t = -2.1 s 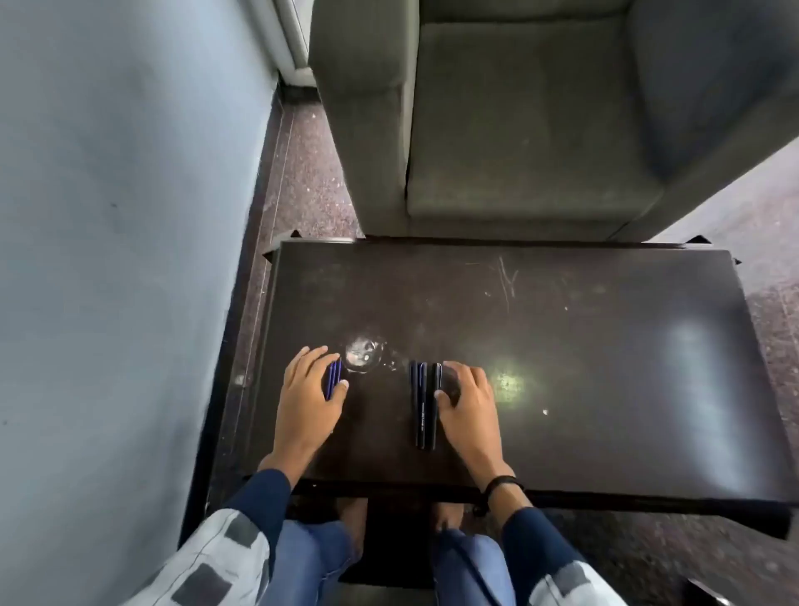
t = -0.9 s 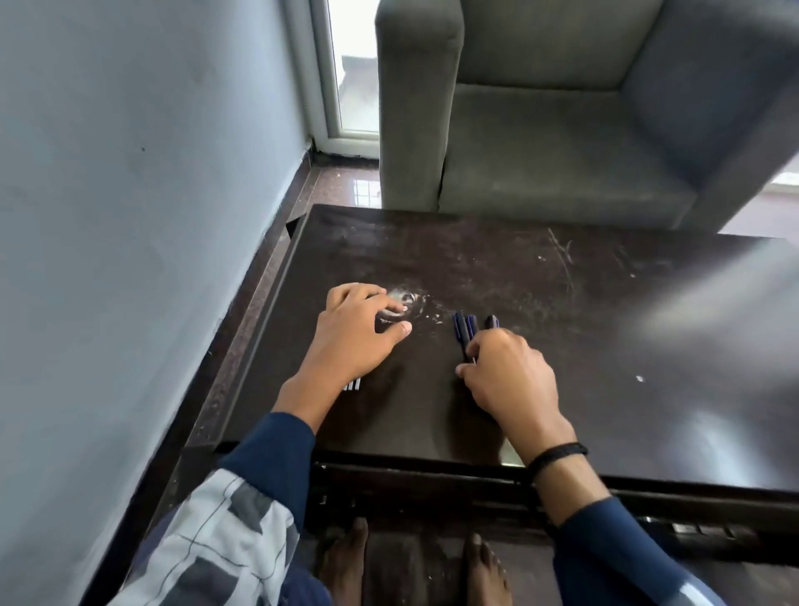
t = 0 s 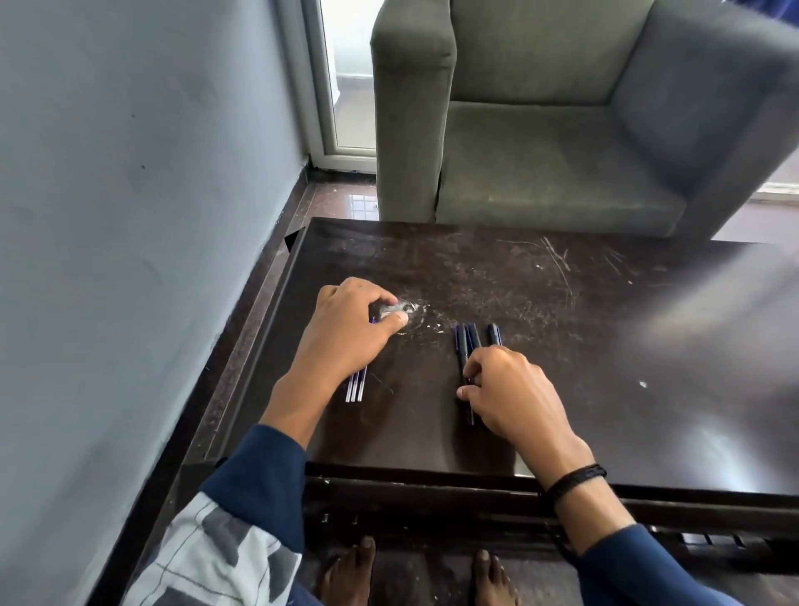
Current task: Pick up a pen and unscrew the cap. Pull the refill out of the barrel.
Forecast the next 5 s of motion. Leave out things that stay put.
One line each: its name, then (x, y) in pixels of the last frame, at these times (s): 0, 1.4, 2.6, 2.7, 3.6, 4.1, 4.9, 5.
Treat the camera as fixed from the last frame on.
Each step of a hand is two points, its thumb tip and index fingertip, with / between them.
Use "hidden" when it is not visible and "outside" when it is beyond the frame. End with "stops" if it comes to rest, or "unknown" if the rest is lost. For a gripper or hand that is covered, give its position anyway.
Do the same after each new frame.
black pen barrel: (468, 394) (465, 354) (476, 378) (474, 382) (449, 339) (457, 339) (433, 343) (432, 345)
black pen cap: (461, 340) (423, 322) (394, 342) (402, 353) (392, 388) stops
blue and black pen tip section: hidden hidden (465, 315) (473, 313) (483, 323) (473, 334) (453, 338) (451, 340)
left hand: (403, 309)/(396, 296) (435, 321)/(434, 321) (410, 334)/(397, 322) (417, 347)/(405, 334) (447, 347)/(450, 346) (453, 337)/(462, 353) (426, 339)/(436, 346) (424, 339)/(430, 354)
right hand: (461, 384)/(469, 371) (439, 343)/(454, 347) (460, 330)/(458, 331) (467, 328)/(463, 328) (481, 310)/(473, 324) (478, 318)/(472, 335) (457, 325)/(454, 340) (455, 333)/(450, 338)

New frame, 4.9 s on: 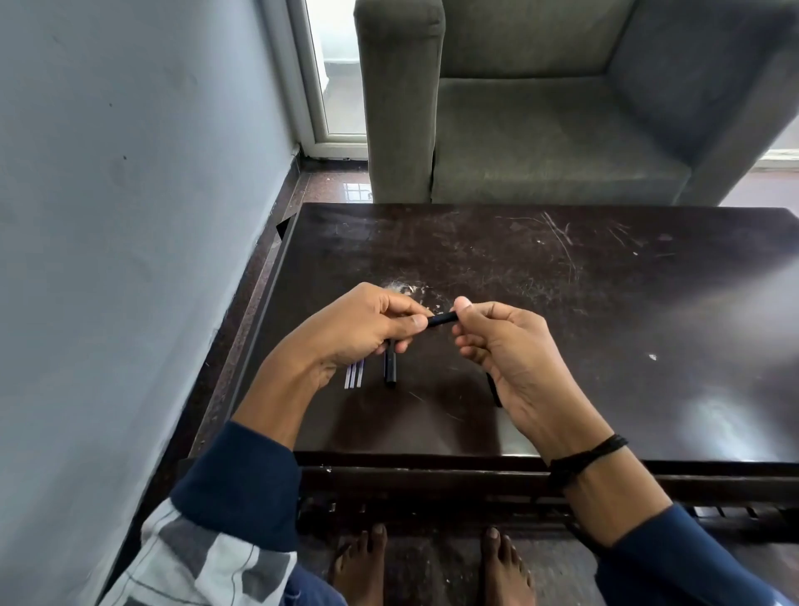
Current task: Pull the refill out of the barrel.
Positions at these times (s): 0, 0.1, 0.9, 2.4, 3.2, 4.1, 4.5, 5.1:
blue and black pen tip section: (452, 316) (450, 318) (445, 324) (449, 323) (441, 322) (443, 322) (441, 323) (437, 328)
right hand: (455, 301)/(453, 318) (454, 310)/(449, 316) (445, 320)/(448, 320) (444, 327)/(442, 318) (447, 315)/(448, 314) (449, 310)/(447, 319) (448, 314)/(446, 322) (441, 318)/(442, 325)

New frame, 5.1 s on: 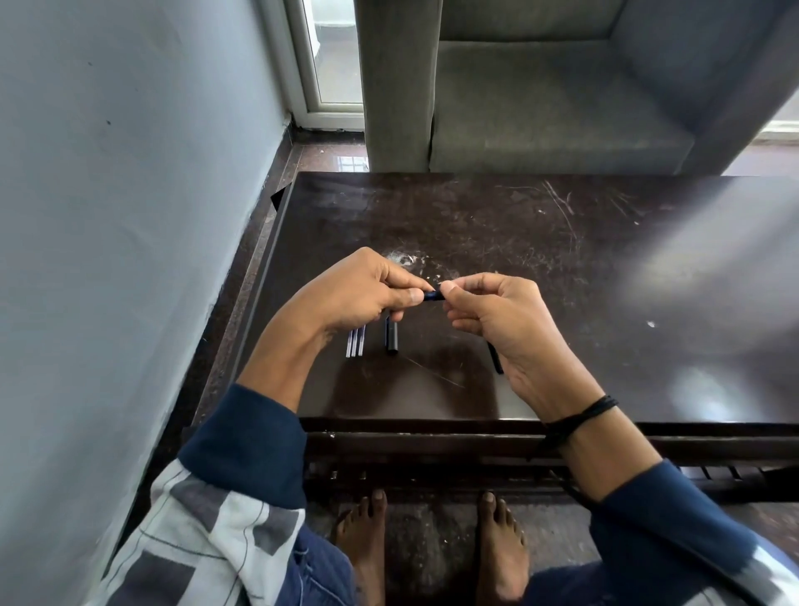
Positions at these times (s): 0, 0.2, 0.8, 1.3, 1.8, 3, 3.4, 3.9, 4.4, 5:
right hand: (444, 285)/(444, 292) (444, 278)/(445, 285) (444, 285)/(446, 288) (443, 282)/(444, 293) (439, 288)/(443, 282) (442, 290)/(444, 290) (439, 281)/(444, 282) (443, 293)/(443, 298) (437, 286)/(443, 275) (442, 298)/(442, 291)

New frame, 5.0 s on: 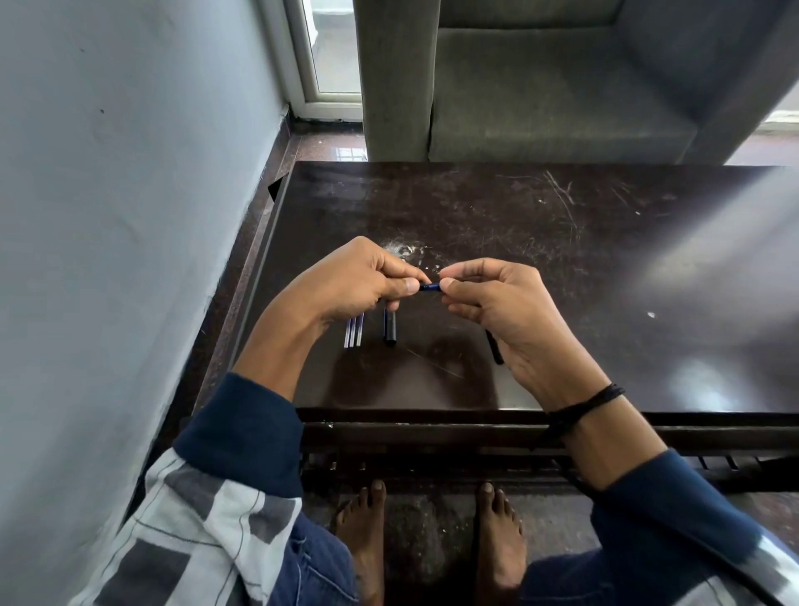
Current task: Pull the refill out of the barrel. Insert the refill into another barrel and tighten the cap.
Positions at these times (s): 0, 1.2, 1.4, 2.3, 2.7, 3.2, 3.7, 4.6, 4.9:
black pen barrel: (419, 287) (385, 261) (386, 261) (413, 277) (414, 278) (408, 275) (393, 265) (395, 270) (355, 260)
blue and black pen tip section: (437, 286) (442, 334) (442, 330) (451, 326) stops
blue ink refill: hidden (408, 247) (409, 246) (440, 264) (455, 264) (517, 240) (547, 312) (519, 316) (519, 316)
left hand: (415, 283)/(429, 280) (376, 260)/(392, 263) (377, 260)/(392, 262) (408, 280)/(424, 276) (409, 281)/(428, 277) (404, 279)/(423, 277) (388, 276)/(403, 267) (393, 273)/(409, 267) (350, 267)/(358, 258)
right hand: (441, 287)/(441, 280) (444, 329)/(442, 323) (453, 323)/(442, 320) (449, 267)/(445, 269) (474, 253)/(466, 251) (519, 233)/(518, 234) (549, 307)/(554, 301) (485, 289)/(490, 290) (456, 312)/(452, 313)

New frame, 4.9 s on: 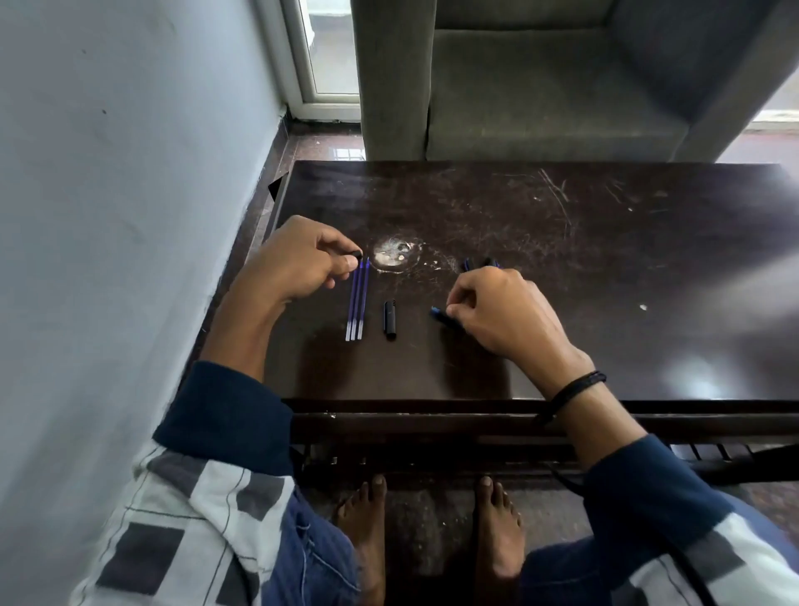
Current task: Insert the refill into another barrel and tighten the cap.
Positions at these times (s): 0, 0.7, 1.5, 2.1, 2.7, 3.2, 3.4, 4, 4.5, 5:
black pen barrel: (356, 255) (333, 257) (342, 257) (346, 258) (380, 263) (383, 268) (384, 268) (355, 281) (356, 283) (382, 278)
blue ink refill: (363, 300) (363, 300) (370, 290) (398, 281) (470, 217) (483, 221) (484, 222) (450, 253) (439, 259) (446, 261)
left hand: (351, 262)/(359, 253) (324, 258)/(336, 256) (337, 258)/(349, 257) (341, 259)/(355, 257) (385, 274)/(399, 264) (388, 278)/(401, 271) (392, 277)/(404, 268) (383, 275)/(389, 282) (389, 275)/(390, 281) (399, 283)/(399, 285)
right hand: (454, 305)/(450, 307) (371, 338)/(355, 319) (390, 366)/(372, 352) (383, 337)/(357, 341) (413, 275)/(403, 262) (410, 269)/(409, 262) (407, 272)/(406, 266) (438, 270)/(416, 264) (429, 280)/(412, 246) (417, 274)/(411, 265)

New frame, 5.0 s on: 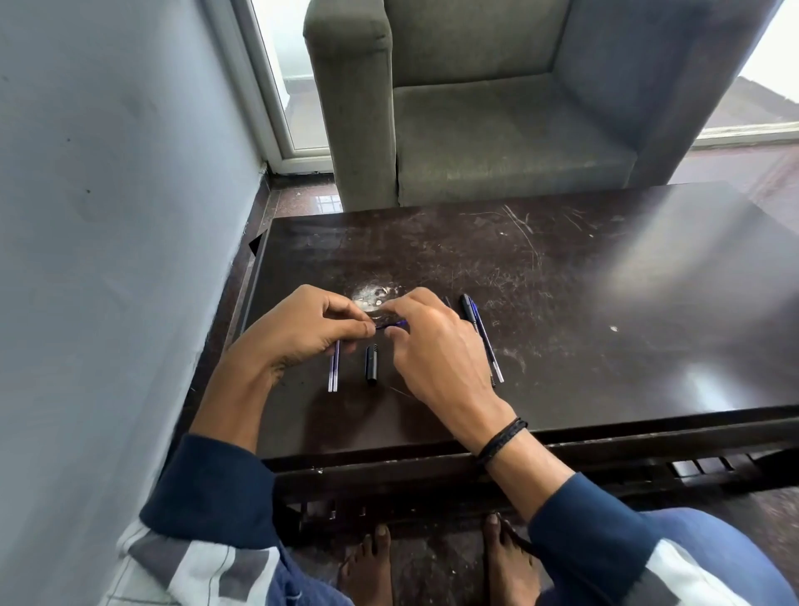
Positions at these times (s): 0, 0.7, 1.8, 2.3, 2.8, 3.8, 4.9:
black pen barrel: (357, 329) (357, 328) (348, 322) (348, 323) (351, 322) (341, 316) (347, 330)
blue and black pen tip section: hidden hidden hidden hidden hidden (419, 356) (412, 329)
blue ink refill: (392, 325) (384, 327) (385, 321) (384, 323) (386, 323) (365, 313) (377, 331)
left hand: (373, 331)/(374, 333) (372, 337)/(376, 327) (377, 337)/(384, 320) (378, 338)/(386, 321) (379, 335)/(385, 320) (352, 325)/(356, 315) (359, 342)/(366, 331)
right hand: (390, 322)/(384, 313) (395, 321)/(389, 320) (402, 318)/(394, 316) (404, 319)/(396, 318) (404, 320)/(394, 318) (434, 349)/(434, 339) (417, 324)/(414, 321)

